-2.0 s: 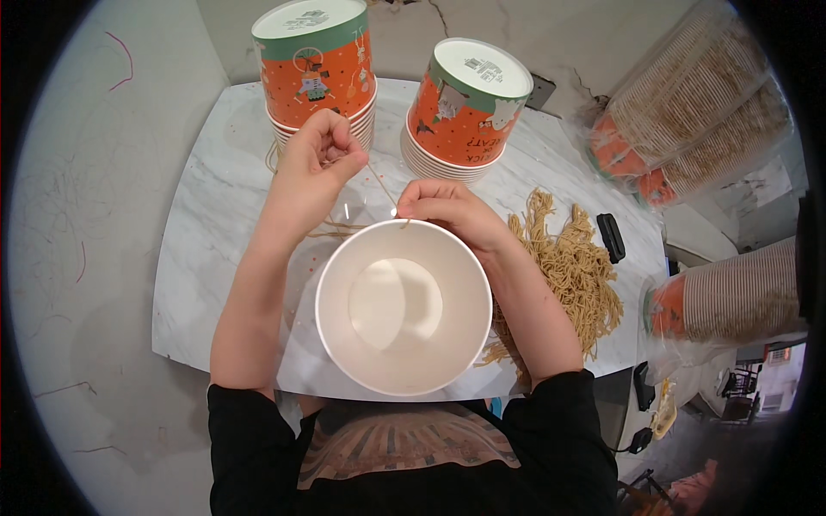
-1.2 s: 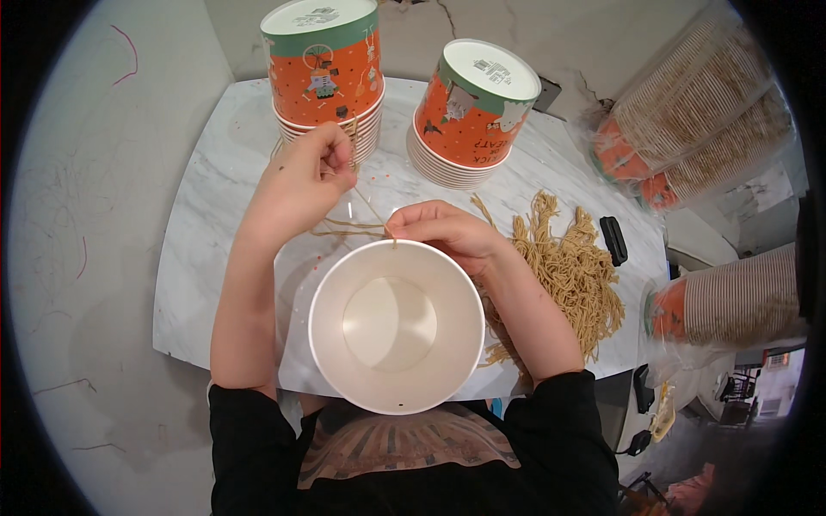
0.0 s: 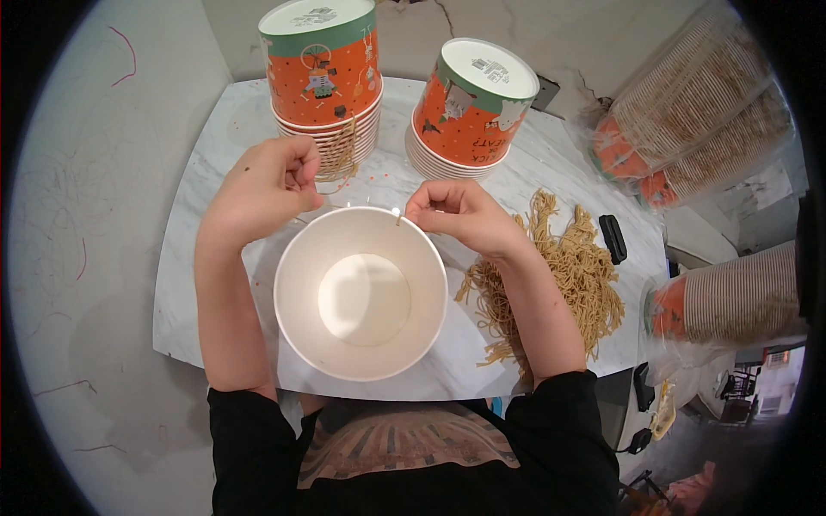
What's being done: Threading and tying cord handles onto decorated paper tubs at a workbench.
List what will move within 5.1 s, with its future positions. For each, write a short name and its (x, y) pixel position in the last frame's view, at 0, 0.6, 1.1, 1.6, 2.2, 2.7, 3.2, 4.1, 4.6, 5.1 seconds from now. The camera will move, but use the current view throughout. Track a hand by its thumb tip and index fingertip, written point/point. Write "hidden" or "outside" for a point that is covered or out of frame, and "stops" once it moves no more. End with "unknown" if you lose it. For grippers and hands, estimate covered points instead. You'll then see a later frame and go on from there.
orange paper tub with white interior: (361, 295) (382, 288) (444, 253) (450, 264) (450, 264) (450, 264) (449, 252) (421, 272) (413, 275) (391, 286)
tan twine cord: (330, 192) (349, 191) (286, 179) (415, 236) (441, 262) (438, 233) (573, 203) (449, 239) (444, 233) (438, 227)
left hand: (308, 199)/(296, 182) (327, 184)/(311, 170) (184, 195)/(188, 186) (374, 236)/(374, 234) (427, 235)/(424, 237) (438, 247)/(426, 283) (418, 328)/(460, 297) (407, 264)/(424, 231) (407, 268)/(420, 225) (399, 234)/(425, 210)
right hand: (409, 222)/(408, 222) (416, 218)/(415, 211) (457, 181)/(459, 155) (449, 251)/(451, 236) (443, 263)/(436, 217) (461, 264)/(448, 246) (653, 157)/(656, 148) (474, 252)/(465, 236) (466, 242)/(463, 231) (447, 242)/(451, 229)

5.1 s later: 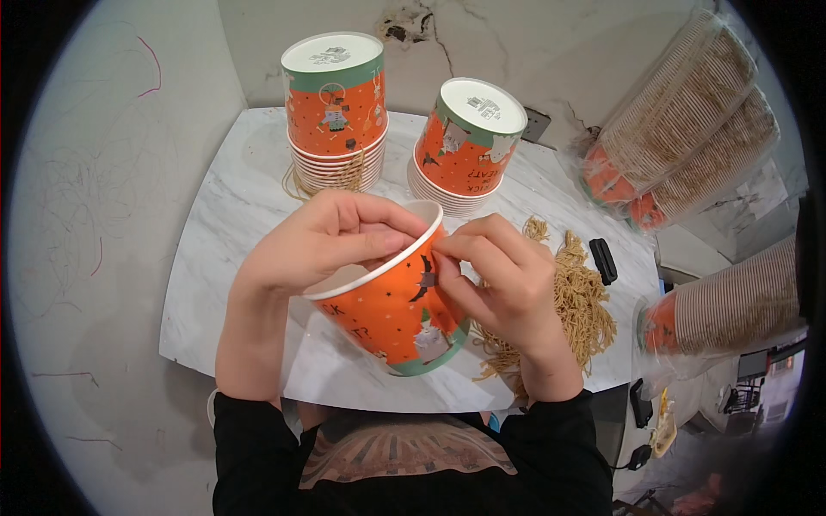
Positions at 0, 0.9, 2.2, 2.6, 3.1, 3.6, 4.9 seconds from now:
orange paper tub with white interior: (394, 297) (408, 284) (428, 311) (426, 342) (417, 332) stops
tan twine cord: (435, 245) (442, 236) (402, 244) (369, 324) (361, 306) (370, 302) (363, 308)
left hand: (402, 250)/(425, 232) (400, 259)/(396, 246) (406, 259)/(398, 253) (391, 261)/(369, 241) (402, 264)/(404, 242) (410, 259)/(401, 255) (395, 251)/(389, 238)
right hand: (443, 259)/(447, 247) (460, 248)/(456, 236) (448, 266)/(442, 251) (443, 276)/(432, 267) (427, 256)/(421, 248) (448, 219)/(442, 206) (422, 240)/(418, 237)

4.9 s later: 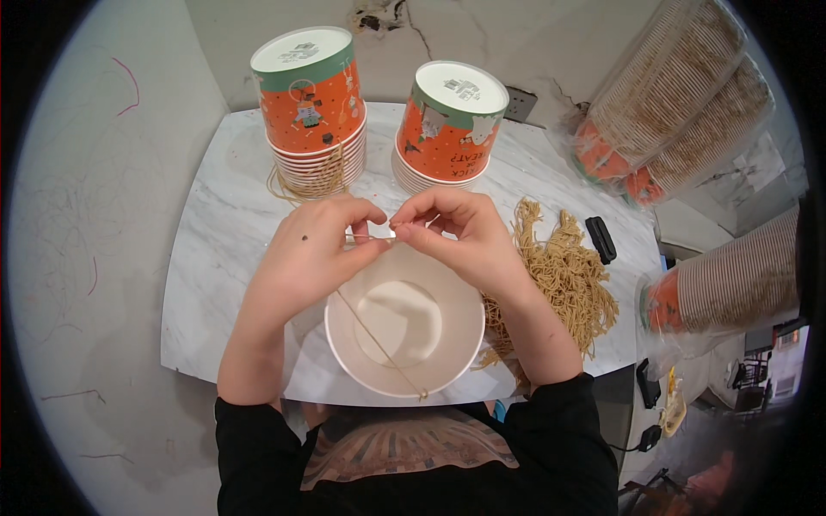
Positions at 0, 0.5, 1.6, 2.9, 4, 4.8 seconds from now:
orange paper tub with white interior: (404, 321) (401, 323) (395, 329) (399, 331) (393, 330) (378, 322)
left hand: (377, 244)/(371, 231) (370, 222)/(362, 227) (351, 253)/(343, 250) (373, 253)/(372, 244) (373, 247)/(375, 240) (368, 253)/(373, 241)
right hand: (403, 231)/(399, 227) (394, 239)/(393, 236) (394, 239)/(386, 228) (395, 245)/(393, 213) (385, 263)/(399, 247) (398, 249)/(399, 243)

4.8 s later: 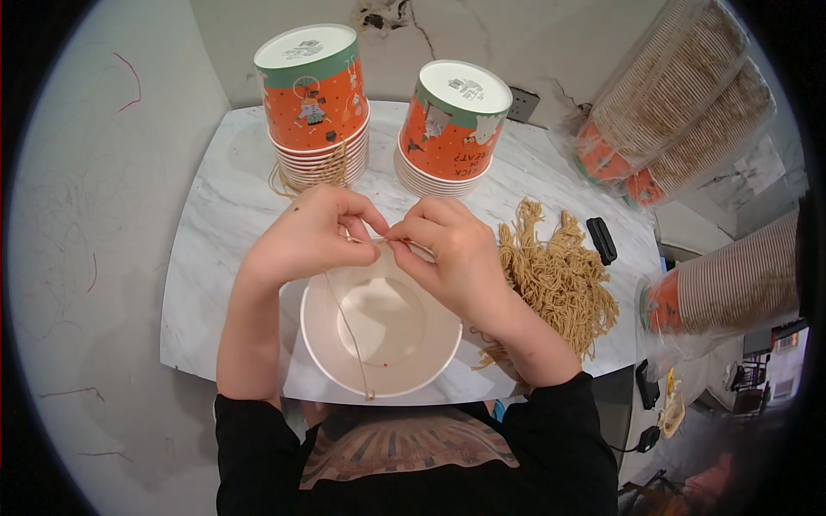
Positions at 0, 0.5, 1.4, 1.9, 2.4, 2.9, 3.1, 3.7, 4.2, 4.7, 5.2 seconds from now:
orange paper tub with white interior: (381, 320) (381, 324) (378, 320) (380, 307) (386, 306) (384, 313) (384, 314) (385, 318) (385, 323) (386, 312) (400, 301)
tan twine cord: (337, 299) (337, 302) (339, 297) (346, 285) (351, 284) (342, 287) (341, 288) (345, 289) (347, 294) (349, 285) (349, 284)
left hand: (371, 251)/(377, 239) (379, 247)/(381, 240) (380, 234)/(376, 231) (381, 220)/(377, 216) (383, 214)/(382, 206) (380, 220)/(383, 207) (377, 218)/(382, 208) (379, 228)/(385, 219) (382, 231)/(381, 226) (388, 222)/(387, 218) (403, 205)/(396, 197)
right hand: (402, 247)/(403, 241) (405, 253)/(409, 240) (398, 243)/(405, 235) (402, 228)/(407, 219) (400, 225)/(405, 219) (402, 227)/(407, 221) (396, 234)/(404, 223) (398, 239)/(402, 229) (398, 241)/(405, 231) (403, 235)/(407, 225) (416, 211)/(421, 201)

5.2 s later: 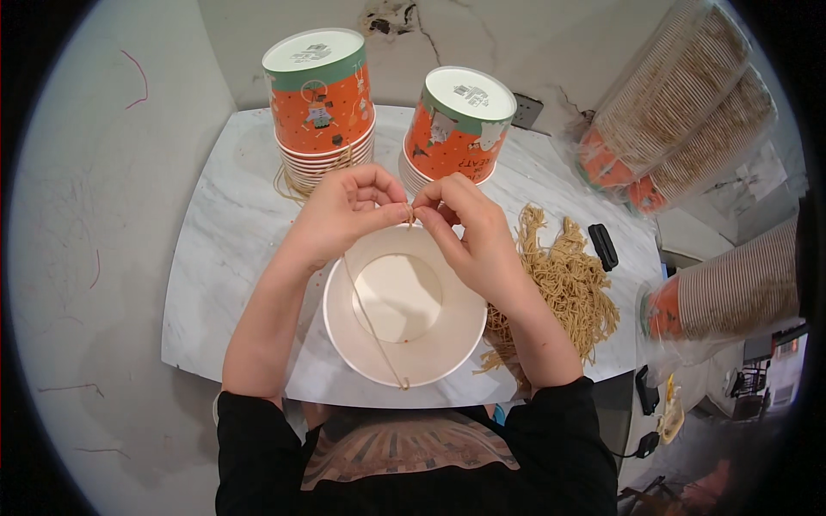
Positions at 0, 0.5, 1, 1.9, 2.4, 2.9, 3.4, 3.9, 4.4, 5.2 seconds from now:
orange paper tub with white interior: (404, 304) (402, 303) (400, 313) (398, 309) (396, 310) (397, 310) (394, 312) (394, 318) stops
left hand: (409, 209)/(402, 202) (408, 210)/(400, 199) (400, 218)/(393, 208) (401, 224)/(387, 225) (394, 226)/(386, 230) (388, 221)/(382, 229) (377, 217)/(374, 218) (387, 234)/(385, 232) (378, 230)/(375, 234) (376, 222)/(373, 226)
right hand: (422, 215)/(427, 206) (421, 221)/(427, 212) (416, 233)/(417, 224) (415, 233)/(416, 225) (411, 235)/(412, 228) (405, 237)/(407, 228) (403, 238)/(406, 230) (406, 237)/(410, 233) (405, 243)/(409, 236) (400, 234)/(400, 229)

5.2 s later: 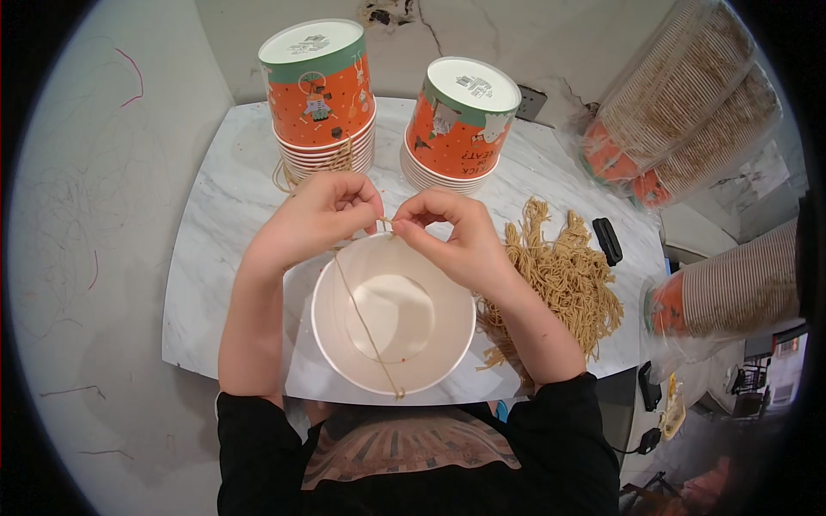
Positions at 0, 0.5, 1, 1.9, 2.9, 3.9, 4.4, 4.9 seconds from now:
tan twine cord: (347, 288) (349, 291) (346, 291) (351, 299) (379, 292) (388, 294) (391, 294) (397, 294)
left hand: (377, 216)/(375, 220) (374, 219)/(367, 224) (382, 213)/(378, 223) (378, 211)/(372, 226) (389, 210)/(380, 222) (404, 200)/(402, 207) (406, 218)/(389, 188) (404, 210)/(384, 184)

